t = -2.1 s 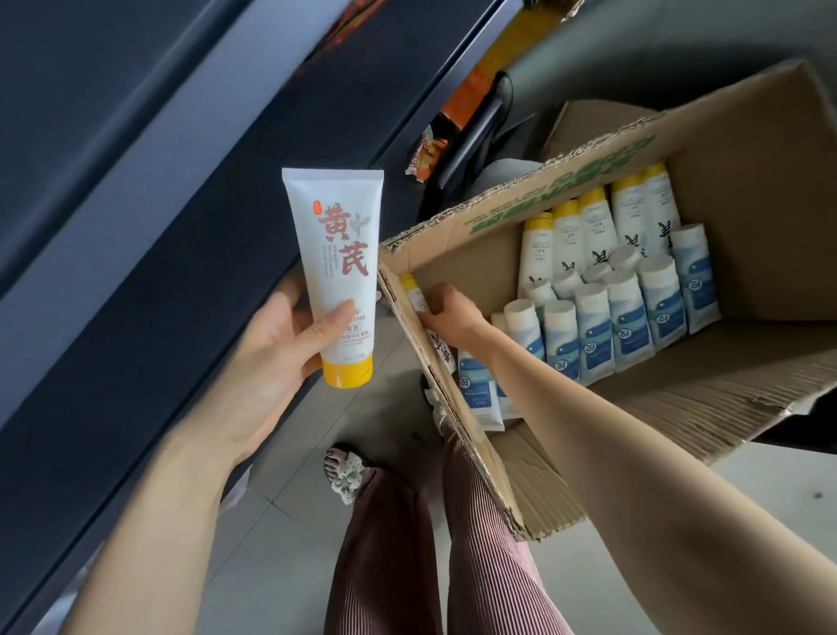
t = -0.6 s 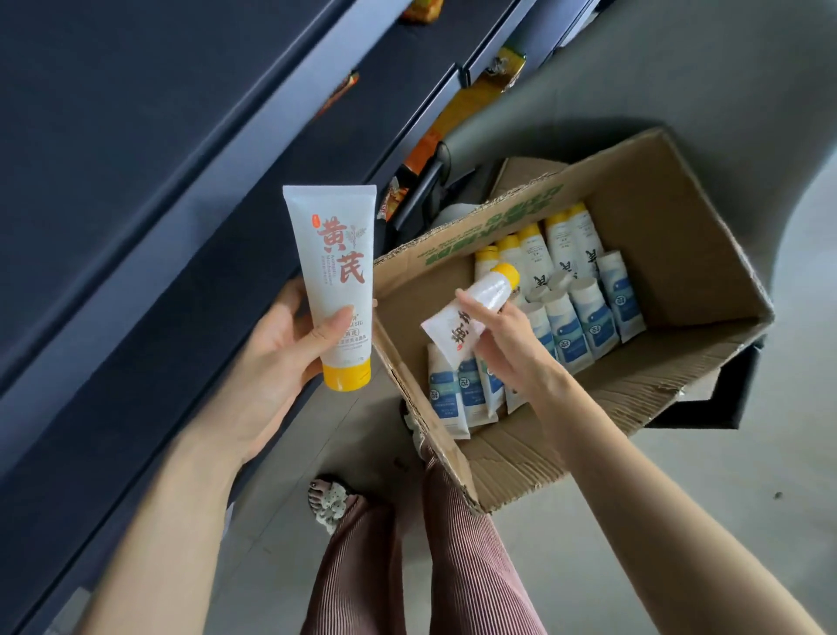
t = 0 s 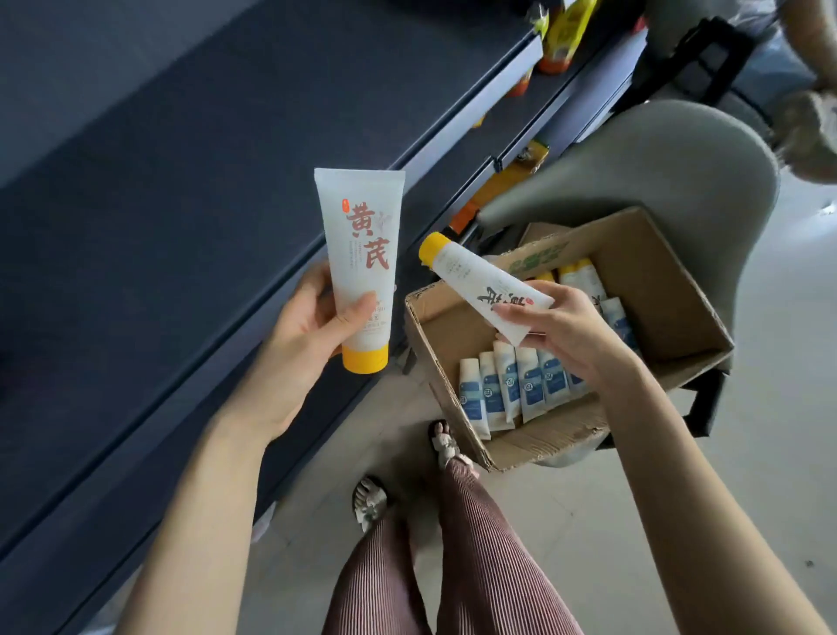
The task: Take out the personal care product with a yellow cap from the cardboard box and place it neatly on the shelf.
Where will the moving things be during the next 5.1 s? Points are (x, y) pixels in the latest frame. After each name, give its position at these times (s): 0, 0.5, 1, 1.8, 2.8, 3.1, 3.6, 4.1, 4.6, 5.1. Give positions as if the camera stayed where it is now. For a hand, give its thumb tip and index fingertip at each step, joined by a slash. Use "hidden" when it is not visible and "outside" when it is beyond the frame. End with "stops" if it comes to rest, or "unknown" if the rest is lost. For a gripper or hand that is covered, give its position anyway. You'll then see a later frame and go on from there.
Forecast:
white tube with yellow cap: (487, 287) (460, 126) hidden hidden hidden hidden hidden hidden hidden hidden
left hand: (373, 304)/(375, 262) outside unknown
right hand: (497, 309)/(497, 294) (540, 87)/(492, 102) unknown

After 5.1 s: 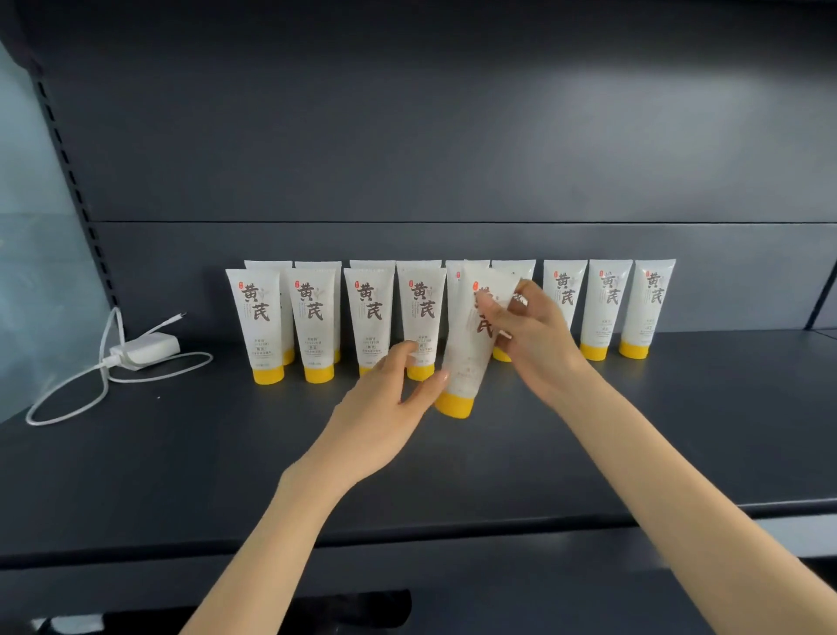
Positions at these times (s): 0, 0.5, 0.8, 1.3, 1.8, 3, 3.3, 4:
white tube with yellow cap: (472, 340) (474, 323) (474, 323) (472, 322) (470, 323) hidden hidden hidden
left hand: (446, 370)/(428, 344) (382, 417)/(358, 358) (374, 415)/(351, 359) (374, 416)/(351, 363) (378, 430)/(357, 370) outside outside outside
right hand: (477, 298)/(480, 287) (469, 294)/(477, 284) (451, 363)/(469, 324) (452, 361)/(473, 329) (494, 374)/(524, 348) outside outside outside

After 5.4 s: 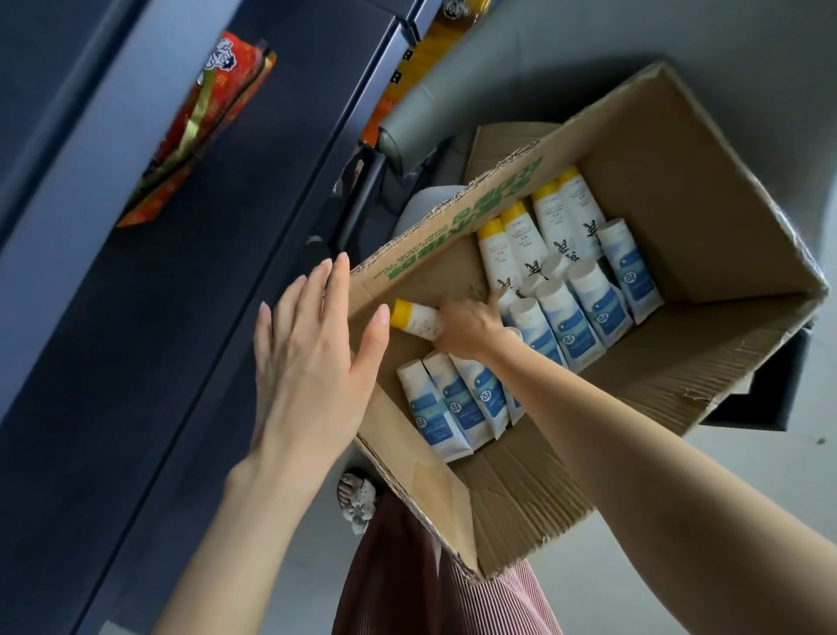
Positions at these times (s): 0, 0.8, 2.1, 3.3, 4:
white tube with yellow cap: (434, 323) (431, 360) (363, 249) (217, 347) hidden
white tube with yellow cap: (500, 259) (500, 259) (471, 281) (447, 345) hidden
left hand: (381, 308)/(340, 253) (434, 373)/(410, 354) (374, 314)/(383, 247) (267, 459)/(281, 329) unknown
right hand: (437, 336)/(444, 310) (427, 386)/(441, 339) (465, 298)/(477, 249) (430, 412)/(434, 332) unknown

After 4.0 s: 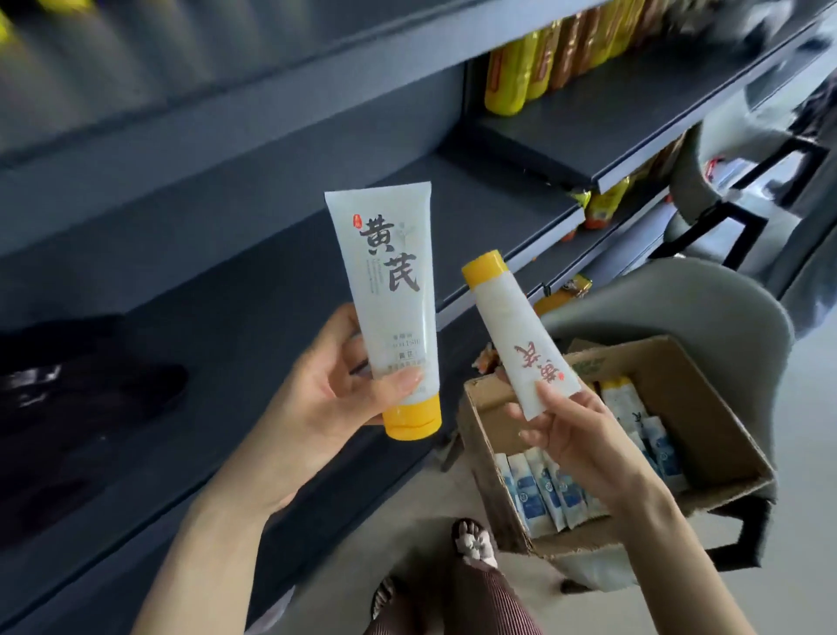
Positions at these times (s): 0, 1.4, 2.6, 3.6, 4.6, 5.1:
white tube with yellow cap: (392, 309) outside outside outside outside outside
white tube with yellow cap: (521, 335) outside outside outside stops
right hand: (539, 381)/(515, 360) outside (55, 10)/outside outside outside outside

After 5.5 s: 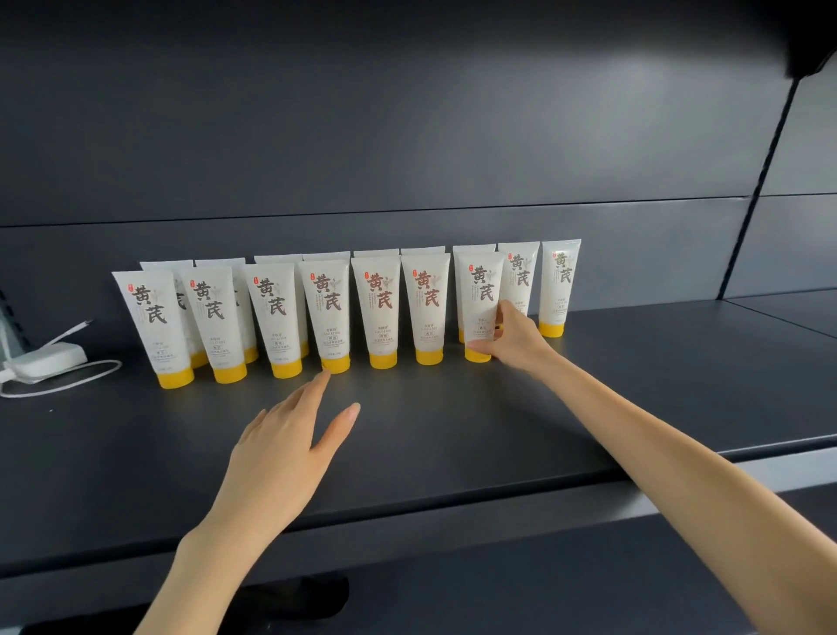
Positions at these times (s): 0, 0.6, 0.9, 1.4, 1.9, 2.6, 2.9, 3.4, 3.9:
left hand: (354, 403)/(328, 361) (338, 437)/(326, 384) (394, 587)/(391, 488) outside/(508, 629) outside outside outside outside outside
right hand: (467, 343)/(486, 314) (498, 368)/(524, 334) (568, 551)/(613, 473) outside outside outside outside outside outside

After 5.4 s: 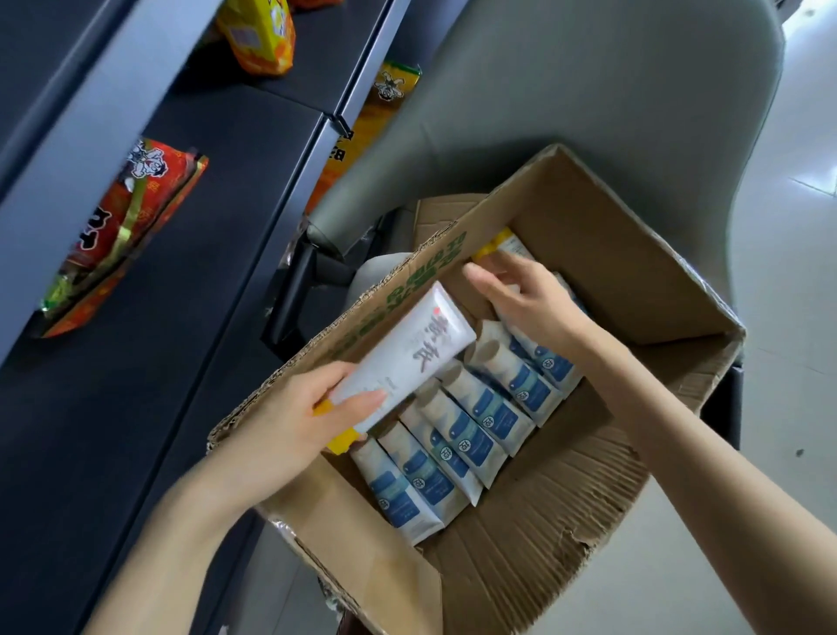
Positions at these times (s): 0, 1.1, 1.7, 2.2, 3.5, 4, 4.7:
white tube with yellow cap: (396, 365) (337, 297) (304, 347) (161, 579) hidden hidden hidden
white tube with yellow cap: (494, 259) (469, 312) (460, 318) (423, 408) hidden hidden hidden
left hand: (385, 396)/(395, 377) (335, 347)/(335, 316) (284, 402)/(308, 360) outside/(201, 553) unknown
right hand: (459, 270)/(461, 278) (462, 326)/(467, 293) (465, 325)/(473, 303) (433, 425)/(444, 400) unknown

